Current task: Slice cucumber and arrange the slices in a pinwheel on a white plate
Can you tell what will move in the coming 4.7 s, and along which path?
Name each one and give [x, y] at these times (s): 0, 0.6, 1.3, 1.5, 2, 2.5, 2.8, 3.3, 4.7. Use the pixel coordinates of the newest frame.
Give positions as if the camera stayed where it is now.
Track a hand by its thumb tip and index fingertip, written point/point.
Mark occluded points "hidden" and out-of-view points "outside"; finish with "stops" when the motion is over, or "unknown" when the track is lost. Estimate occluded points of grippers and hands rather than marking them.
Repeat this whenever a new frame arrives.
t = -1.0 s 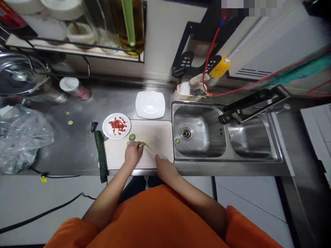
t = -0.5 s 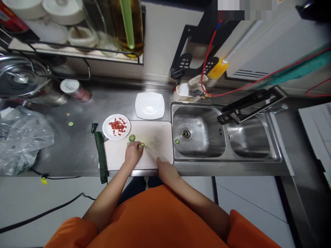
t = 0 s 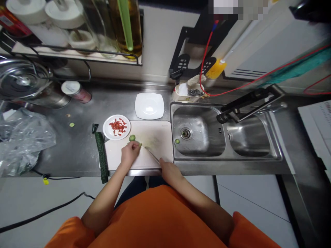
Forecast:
kitchen knife with black handle: [155, 157] [155, 159] [164, 144] [163, 144] [165, 151] stops
square white plate: [149, 106] [149, 106] [149, 106] [149, 106] [150, 106] [150, 108] [150, 128] [150, 134] [150, 134]
small sliced cucumber piece: [140, 145] [129, 145] hidden hidden hidden [131, 144] hidden hidden hidden
left hand: [139, 145]/[138, 146] [125, 145]/[125, 143] [130, 144]/[131, 142] [132, 140]/[133, 137] [137, 112]/[136, 112] [136, 117]/[136, 117] [136, 136]/[135, 138] [137, 142]/[136, 142] [129, 139]/[131, 139]
right hand: [166, 169]/[161, 163] [166, 169]/[159, 160] [164, 157]/[163, 146] [163, 157]/[163, 147] [167, 112]/[167, 112] [166, 114]/[165, 112] [166, 135]/[167, 131] [165, 140]/[167, 138] [163, 144]/[161, 139]

